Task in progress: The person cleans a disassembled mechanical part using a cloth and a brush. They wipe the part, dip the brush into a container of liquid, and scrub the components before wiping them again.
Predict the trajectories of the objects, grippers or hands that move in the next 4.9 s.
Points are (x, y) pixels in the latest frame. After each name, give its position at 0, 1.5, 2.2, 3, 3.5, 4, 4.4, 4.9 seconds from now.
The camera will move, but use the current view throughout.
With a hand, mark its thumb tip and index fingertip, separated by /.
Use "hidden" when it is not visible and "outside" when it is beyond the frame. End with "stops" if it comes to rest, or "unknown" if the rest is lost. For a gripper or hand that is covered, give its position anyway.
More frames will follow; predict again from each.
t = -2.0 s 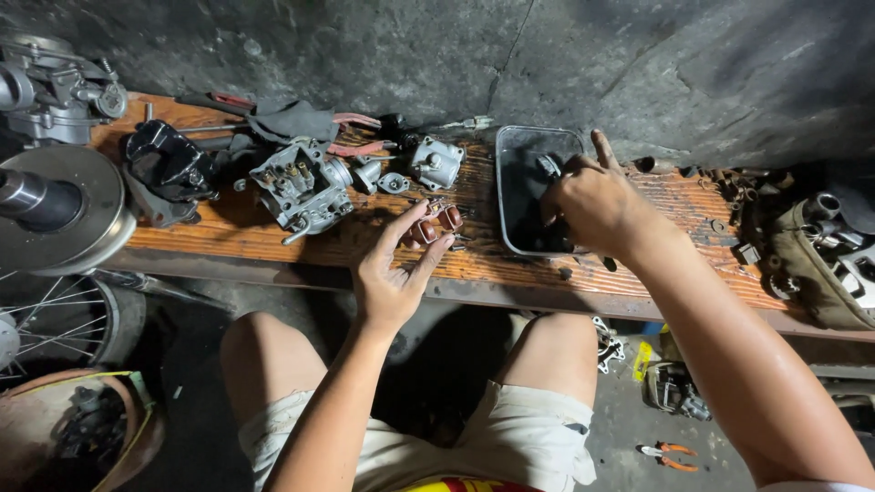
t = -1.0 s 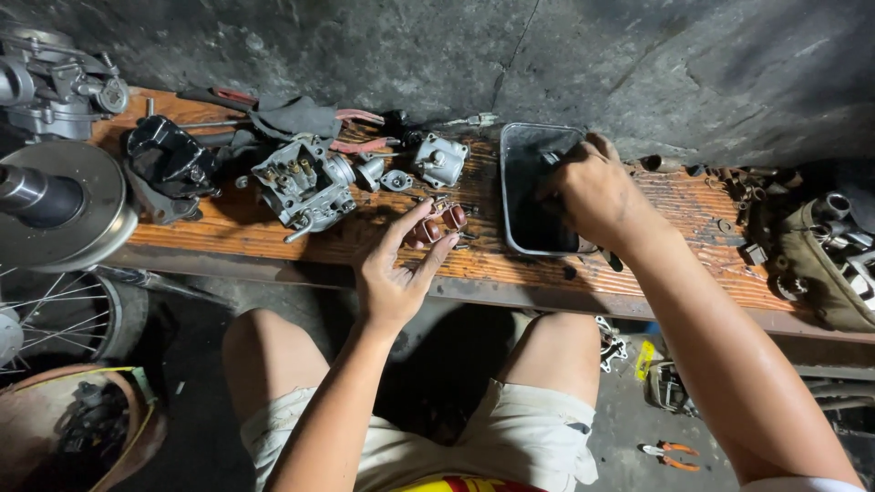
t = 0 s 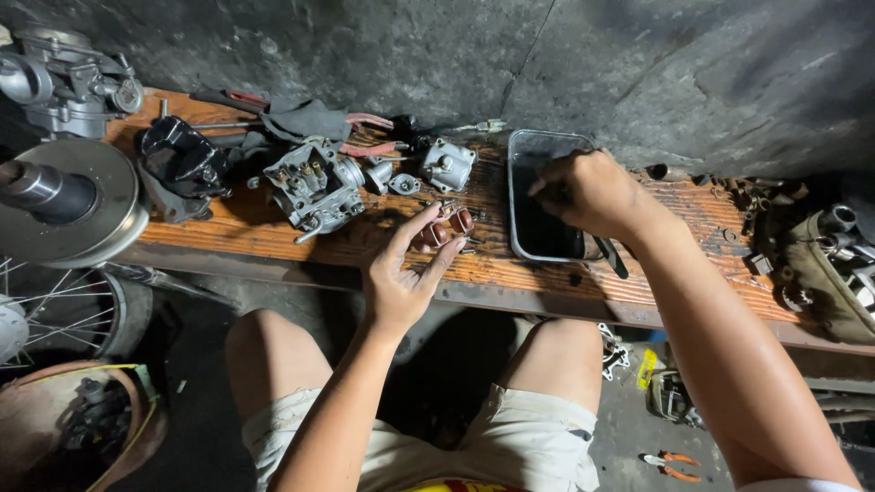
green and white toothbrush: (593, 230) hidden hidden hidden (588, 195) (589, 155) (582, 159) (582, 159)
right hand: (542, 210)/(542, 192) (540, 254)/(538, 228) (552, 227)/(553, 214) (595, 206)/(593, 186) (596, 209)/(606, 202) (555, 203)/(564, 197) (527, 203)/(532, 173) (547, 242)/(563, 225)

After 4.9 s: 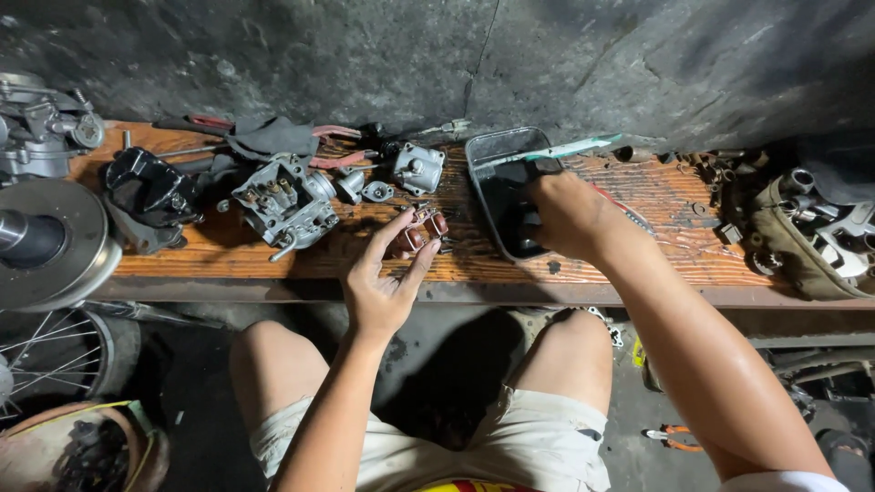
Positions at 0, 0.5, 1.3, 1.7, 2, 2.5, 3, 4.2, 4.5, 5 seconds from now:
copper-coloured carburetor float: (422, 231) (421, 230) (423, 228) (423, 228) (417, 228) (388, 220) (373, 241) (387, 232) stops
left hand: (439, 243)/(415, 213) (437, 241)/(413, 212) (436, 240)/(412, 211) (439, 240)/(413, 210) (433, 242)/(406, 215) (397, 237)/(368, 204) (391, 255)/(349, 229) (401, 241)/(373, 223) stops
right hand: (526, 233)/(539, 215) (527, 232)/(532, 227) (521, 255)/(535, 227) (528, 255)/(531, 224) (529, 246)/(525, 220) (533, 248)/(538, 224) (516, 245)/(508, 220) (525, 209)/(513, 196) (452, 215)/(444, 204) (451, 216)/(460, 199)

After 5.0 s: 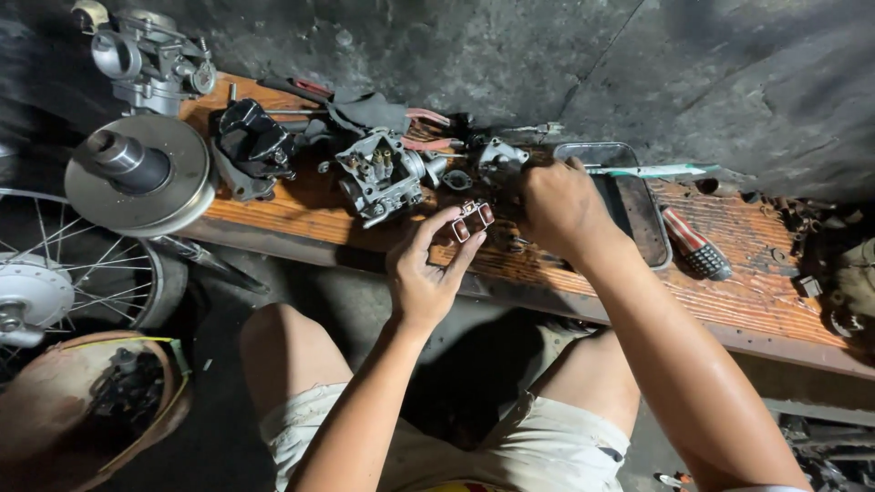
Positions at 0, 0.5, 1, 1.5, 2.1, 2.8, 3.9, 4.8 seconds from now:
dark grey cloth: (369, 113) (369, 113) (369, 113) (369, 113) (369, 113) hidden outside (579, 144)
small thin metal pin: hidden hidden hidden hidden hidden (509, 207) (533, 110) (589, 137)
left hand: (485, 237)/(462, 213) (482, 234)/(461, 211) (483, 232)/(461, 210) (483, 231)/(465, 207) (482, 239)/(460, 205) (434, 101)/(443, 79) outside (584, 121)/(530, 122)
right hand: (522, 221)/(535, 206) (515, 215)/(534, 197) (523, 221)/(534, 203) (516, 218)/(528, 198) (502, 217)/(494, 199) (512, 215)/(521, 206) (542, 117)/(534, 118) (614, 117)/(606, 131)

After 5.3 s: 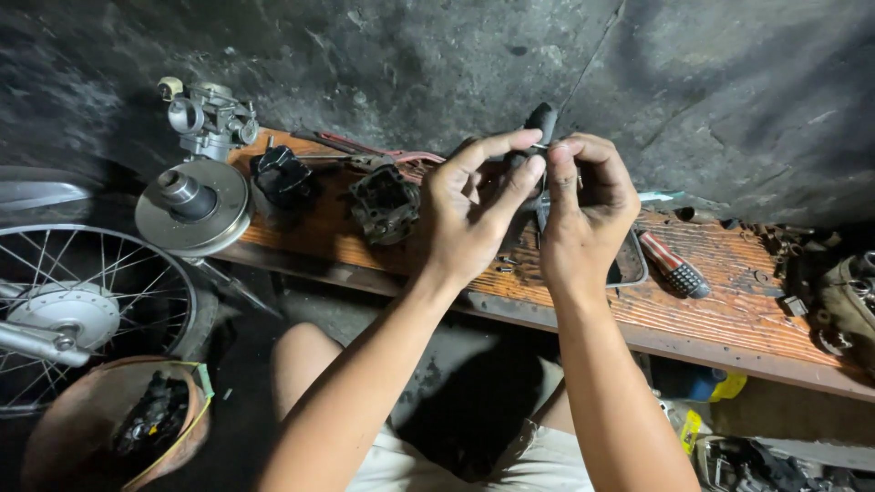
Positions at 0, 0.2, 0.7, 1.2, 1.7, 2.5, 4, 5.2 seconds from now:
copper-coloured carburetor float: (452, 255) (452, 255) (452, 255) (452, 255) (452, 255) (452, 255) hidden (467, 243)
dark grey cloth: (536, 157) (538, 166) (537, 179) (524, 188) (513, 185) (412, 111) (341, 164) (341, 164)
small thin metal pin: (540, 146) (543, 151) (541, 151) (528, 163) (520, 158) (369, 109) (417, 269) hidden
left hand: (542, 168)/(536, 143) (536, 159)/(532, 144) (529, 154)/(528, 147) (523, 164)/(523, 162) (515, 158)/(516, 156) (359, 125)/(357, 113) (415, 272)/(408, 269) (337, 166)/(343, 170)
right hand: (558, 149)/(551, 155) (557, 154)/(551, 156) (566, 154)/(547, 151) (529, 173)/(544, 166) (518, 168)/(532, 146) (443, 75)/(456, 64) (467, 261)/(461, 247) (453, 269)/(469, 232)

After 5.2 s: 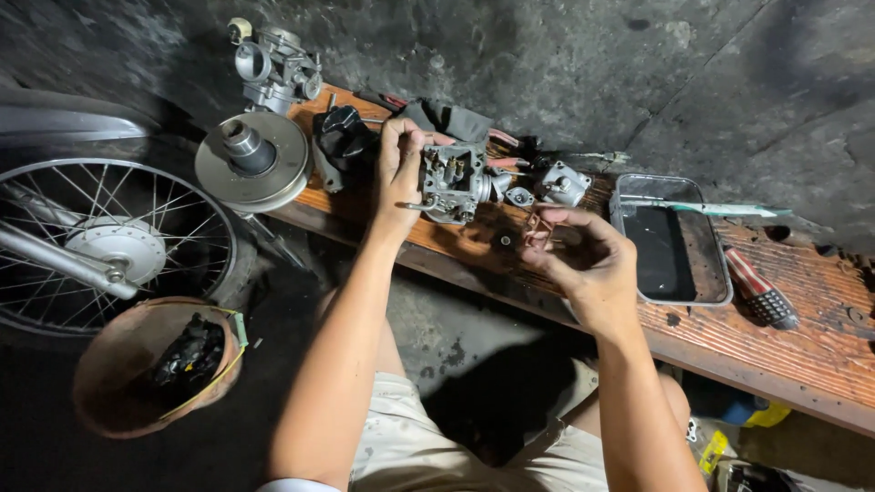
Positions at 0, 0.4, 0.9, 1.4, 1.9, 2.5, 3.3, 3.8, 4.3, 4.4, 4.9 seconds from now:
copper-coloured carburetor float: (537, 232) (542, 213) (504, 199) (495, 192) stops
open grey carburetor body: (453, 182) (489, 209) stops
small thin metal pin: hidden hidden hidden (476, 201) (476, 199) (472, 198) (469, 197) (472, 189) (478, 183) (479, 183) hidden
left hand: (417, 131)/(421, 137) (458, 151)/(461, 157) (485, 156)/(487, 156) (476, 206)/(470, 204) (475, 208)/(470, 205) (473, 207)/(464, 205) (455, 204)/(452, 198) (469, 199)/(469, 189) (475, 194)/(478, 183) (478, 199)/(479, 183) (482, 201)/(475, 188)
right hand: (522, 258)/(545, 221) (520, 240)/(560, 191) (489, 223)/(520, 180) (487, 220)/(514, 177) (485, 217)/(510, 173) (484, 218)/(509, 176) (484, 214)/(504, 176) (482, 210)/(510, 176) (484, 206)/(513, 173) (483, 207)/(514, 172) (480, 212)/(513, 175)

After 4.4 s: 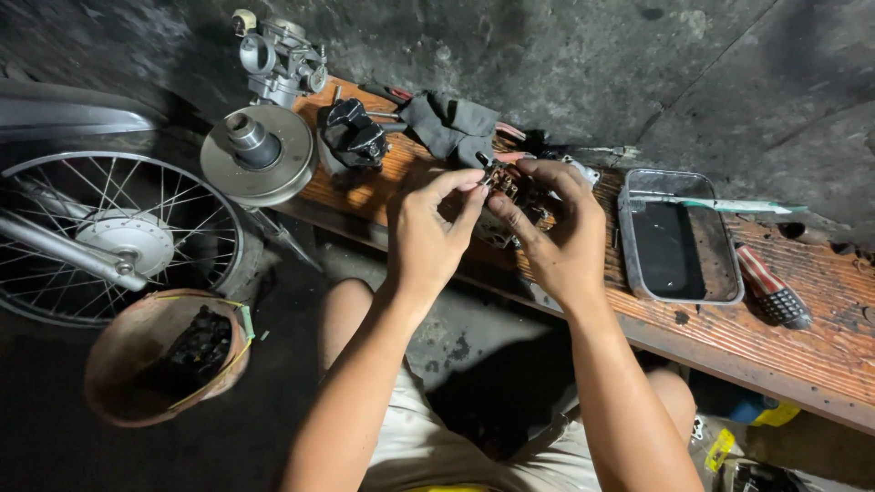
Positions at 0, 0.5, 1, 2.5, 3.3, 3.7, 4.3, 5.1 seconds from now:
copper-coloured carburetor float: (503, 180) (504, 183) (506, 184) (511, 216) (511, 222) stops
open grey carburetor body: (499, 202) (498, 204) (499, 205) (497, 217) stops
left hand: (486, 194)/(487, 177) (490, 196)/(483, 183) (493, 196)/(484, 181) (498, 232)/(490, 177) (505, 243)/(498, 193) (500, 242)/(493, 188) (496, 236)/(494, 186) (494, 227)/(492, 192)
right hand: (491, 202)/(523, 167) (488, 207)/(523, 170) (488, 207)/(522, 171) (496, 243)/(520, 193) (498, 246)/(518, 199) (497, 247)/(513, 198) stops

